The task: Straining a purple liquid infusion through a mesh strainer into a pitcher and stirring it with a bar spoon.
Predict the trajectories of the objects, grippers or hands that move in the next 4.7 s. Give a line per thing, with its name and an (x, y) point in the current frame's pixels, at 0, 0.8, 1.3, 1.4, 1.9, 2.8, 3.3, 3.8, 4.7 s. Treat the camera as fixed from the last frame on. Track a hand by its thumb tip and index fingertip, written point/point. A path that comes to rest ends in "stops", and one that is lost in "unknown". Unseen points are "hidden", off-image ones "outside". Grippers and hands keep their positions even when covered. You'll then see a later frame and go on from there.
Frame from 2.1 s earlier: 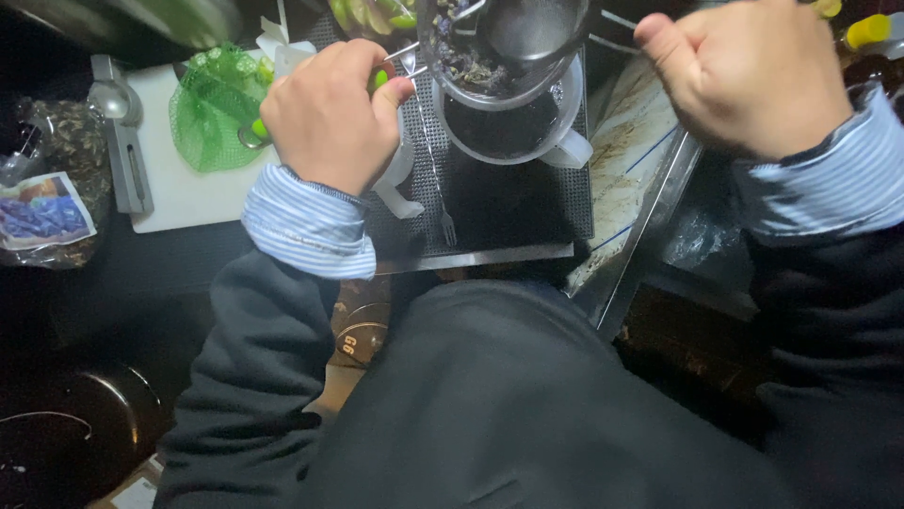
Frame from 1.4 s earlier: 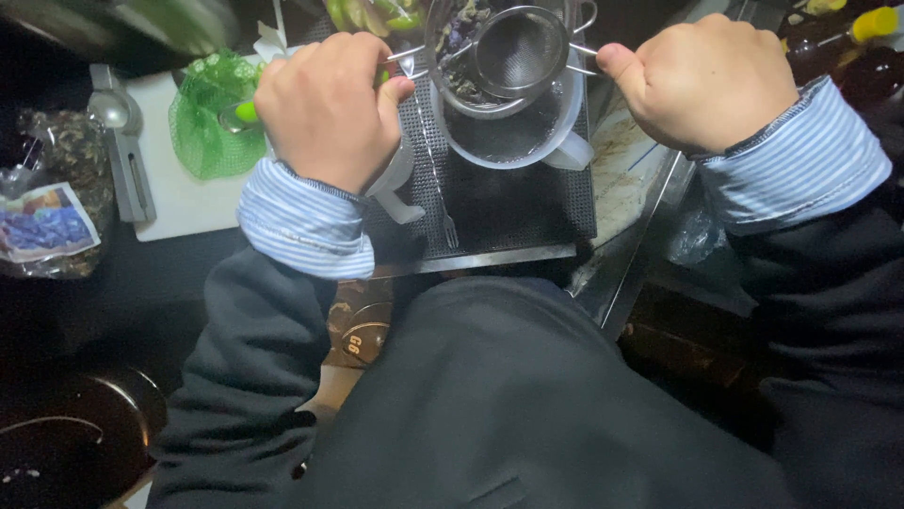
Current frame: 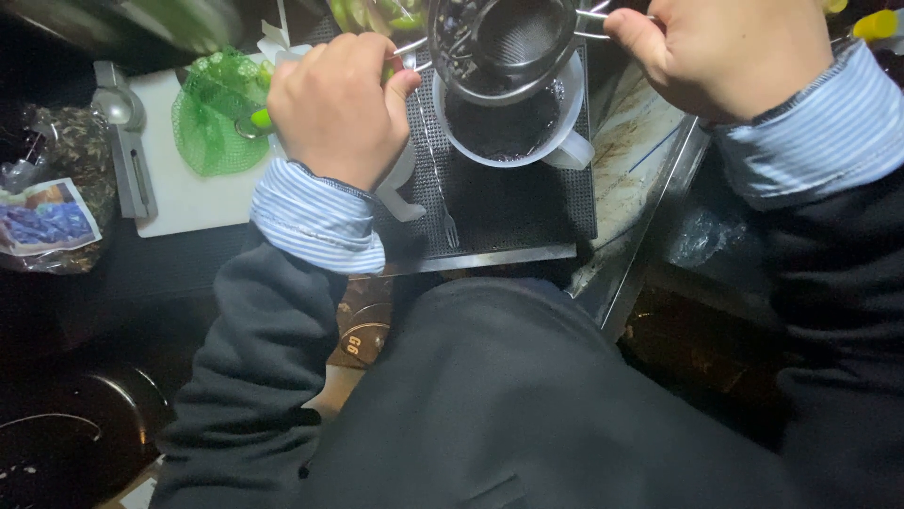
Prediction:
large mesh strainer with green handle: (473, 54) (473, 64) (470, 56) (471, 59) (483, 71) (462, 69) (467, 89) (455, 54) (474, 74)
small metal strainer with wire handle: (523, 31) (513, 39) (514, 19) (523, 22) (507, 27) (511, 62) (507, 54) (488, 81) (525, 66)
left hand: (414, 77)/(382, 69) (413, 85)/(384, 91) (406, 83)/(378, 87) (408, 84)/(383, 89) (426, 91)/(396, 95) (421, 90)/(387, 86) (411, 110)/(380, 111) (399, 118)/(365, 120) (420, 106)/(380, 113)
right hand: (620, 15)/(682, 49) (592, 56)/(646, 76) (591, 38)/(646, 60) (596, 46)/(653, 80) (580, 61)/(623, 86) (589, 86)/(642, 120) (581, 58)/(640, 86) (582, 123)/(595, 85) (589, 122)/(625, 151)

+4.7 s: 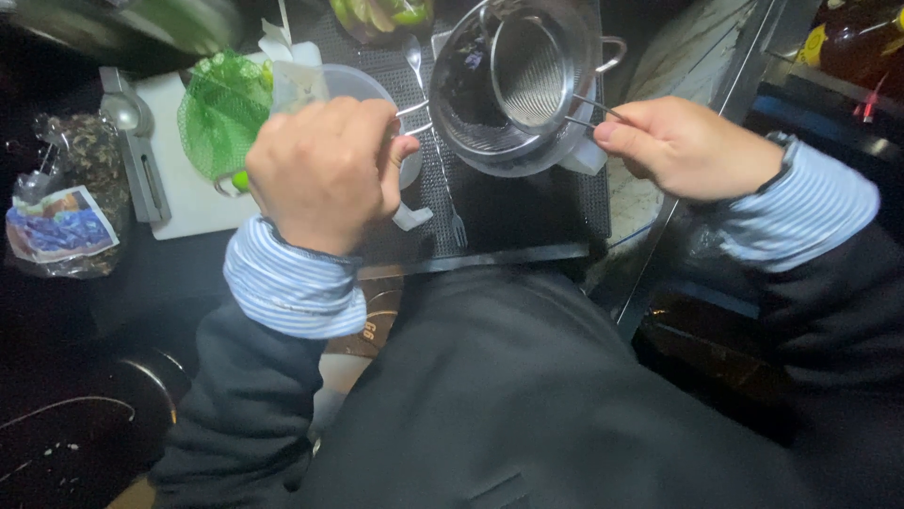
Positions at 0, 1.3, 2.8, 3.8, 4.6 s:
large mesh strainer with green handle: (473, 92) (467, 67) (463, 86) (457, 75) (450, 65)
small metal strainer with wire handle: (530, 73) (509, 75) (521, 61) (505, 70) (506, 27)
left hand: (417, 127)/(376, 135) (410, 114)/(384, 115) (408, 121)/(381, 116) (407, 120)/(381, 118) (398, 111)/(379, 107)
right hand: (597, 131)/(636, 162) (582, 89)/(652, 70) (586, 85)/(653, 103) (576, 98)/(644, 107) (585, 73)/(652, 103)

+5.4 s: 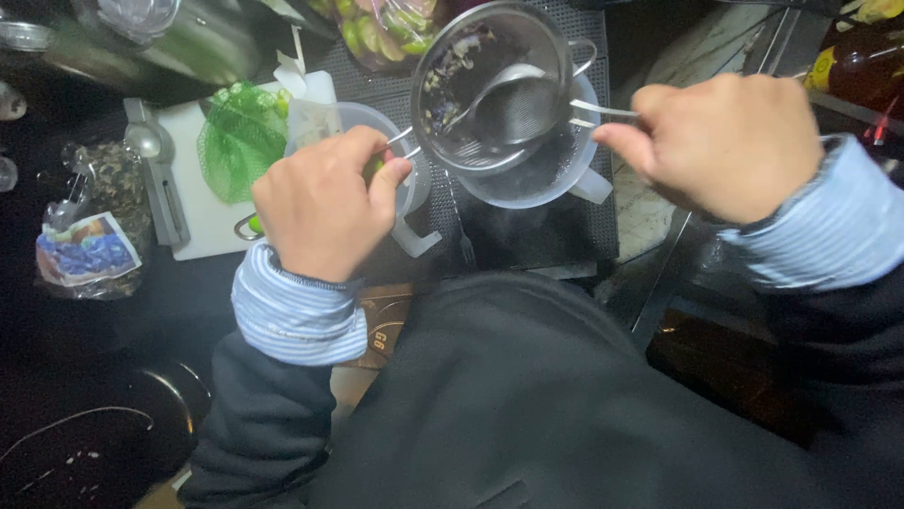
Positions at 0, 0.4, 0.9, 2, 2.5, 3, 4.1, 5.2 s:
large mesh strainer with green handle: (463, 92) (466, 89) (459, 92) (469, 113) (495, 149) (484, 103) (485, 124) (467, 108)
small metal strainer with wire handle: (520, 109) (525, 99) (504, 111) (526, 120) (518, 99) (548, 94) (582, 88) (588, 77)
left hand: (402, 160)/(377, 161) (410, 154)/(386, 156) (406, 169)/(381, 173) (417, 176)/(394, 164) (428, 175)/(405, 151) (426, 166)/(407, 138) (416, 191)/(415, 160) (397, 187)/(397, 156)
right hand: (601, 137)/(668, 131) (615, 135)/(682, 120) (611, 130)/(639, 111) (624, 105)/(672, 129) (620, 118)/(672, 127) (650, 132)/(667, 111) (647, 161)/(662, 143) (660, 134)/(649, 146)

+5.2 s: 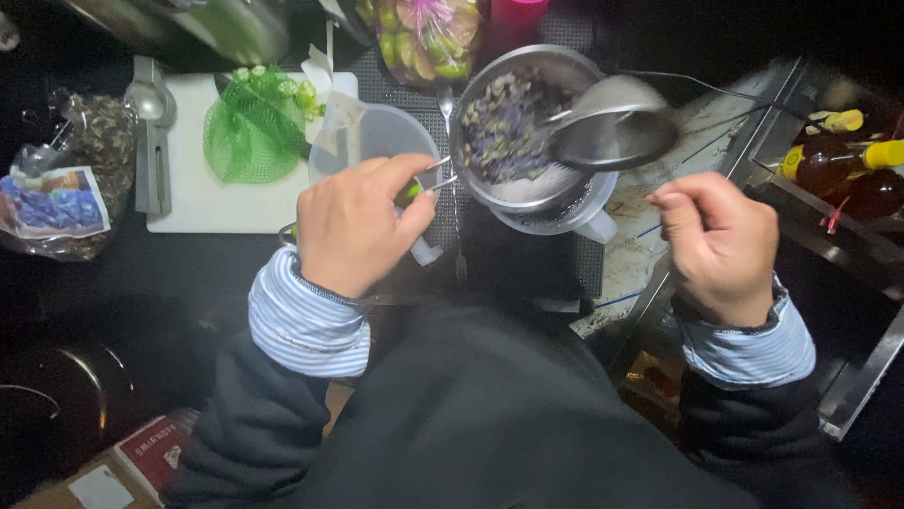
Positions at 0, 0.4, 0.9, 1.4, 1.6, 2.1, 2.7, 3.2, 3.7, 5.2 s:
large mesh strainer with green handle: (508, 134) (479, 125) (366, 163) (274, 176) (327, 178) (304, 157) (321, 157) (358, 173) (336, 107) (339, 100)
small metal strainer with wire handle: (616, 130) (625, 121) (453, 157) (459, 156) (408, 162) (344, 166) (360, 179) (392, 184) (378, 93) (368, 78)
empty translucent plastic pitcher: (374, 144) (374, 144) (374, 144) (374, 144) (374, 144) (374, 144) (374, 144) (392, 186) (388, 115) (385, 115)
long twisted metal bar spoon: (453, 191) (453, 191) (453, 191) (453, 191) (453, 191) (453, 191) (453, 191) (453, 191) (453, 191) (461, 229)
left hand: (428, 195)/(431, 166) (398, 190)/(399, 157) (345, 267)/(340, 223) (327, 297)/(296, 251) (357, 289)/(346, 250) (368, 288)/(333, 239) (351, 301)/(330, 244) (322, 306)/(347, 262) (207, 204)/(283, 181) (395, 276)/(392, 254)
right hand: (673, 191)/(660, 200) (650, 211)/(655, 199) (487, 291)/(499, 205) (457, 296)/(474, 220) (421, 307)/(438, 229) (364, 345)/(368, 256) (453, 320)/(442, 299) (418, 265)/(413, 253) (386, 190)/(383, 178) (452, 301)/(455, 295)

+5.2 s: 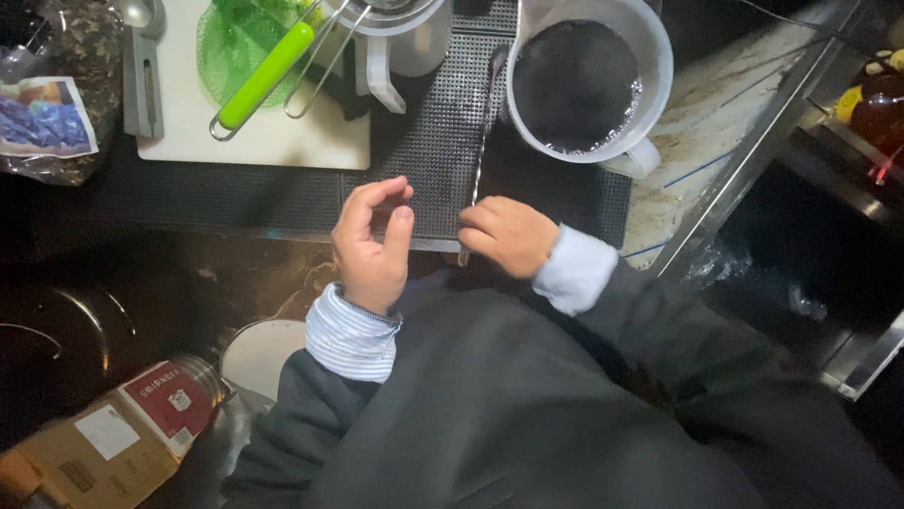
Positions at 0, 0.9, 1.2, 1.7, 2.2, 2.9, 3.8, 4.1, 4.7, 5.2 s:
plastic pitcher of dark purple liquid: (586, 79) (586, 79) (579, 91) (527, 127) (495, 158) (479, 161) stops
long twisted metal bar spoon: (482, 153) (705, 179) (785, 188) (788, 224) (660, 185) (507, 202) (500, 194) (499, 215) (477, 227) (491, 217)
left hand: (406, 205)/(403, 181) (665, 200)/(646, 162) (630, 196)/(637, 177) (502, 209)/(497, 224) (457, 226)/(461, 219) (434, 209)/(414, 230) (417, 200)/(407, 223) (402, 195)/(403, 225) (400, 195)/(403, 227) (387, 190)/(404, 226)

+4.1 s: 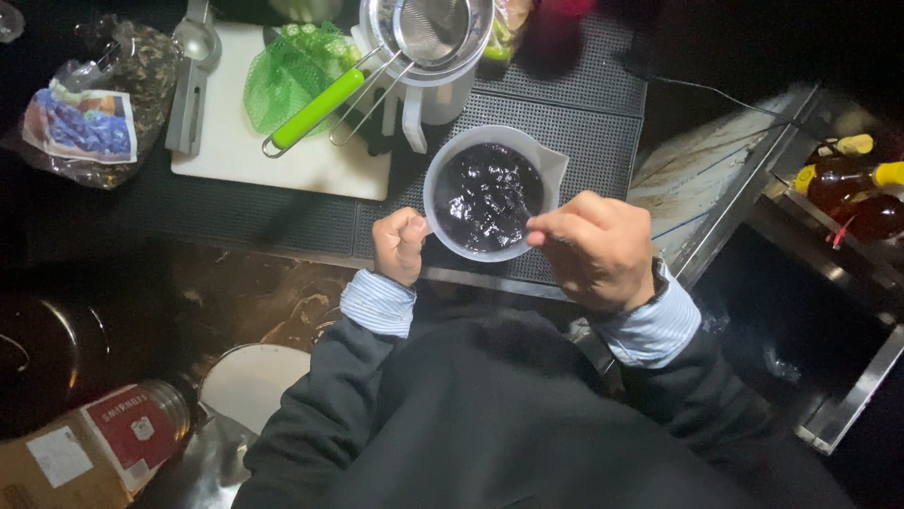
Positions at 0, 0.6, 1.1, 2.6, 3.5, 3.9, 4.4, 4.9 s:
plastic pitcher of dark purple liquid: (490, 192) (490, 193) (489, 192) (488, 194) (486, 196) (485, 197) (477, 207) (478, 209)
long twisted metal bar spoon: (523, 215) (511, 220) (522, 212) (519, 215) (515, 203) (503, 224) (513, 240) (526, 252)
left hand: (418, 214)/(414, 243) (417, 213)/(415, 244) (405, 208)/(416, 243) (405, 212)/(417, 243) (400, 219)/(414, 254) (406, 232)/(423, 263) (416, 264)/(437, 288) (423, 275)/(437, 295)
right hand: (532, 234)/(525, 229) (518, 226)/(509, 222) (542, 220)/(533, 213) (538, 217)/(530, 212) (524, 216)/(520, 213) (512, 209)/(511, 217) (511, 234)/(515, 237) (521, 246)/(530, 245)

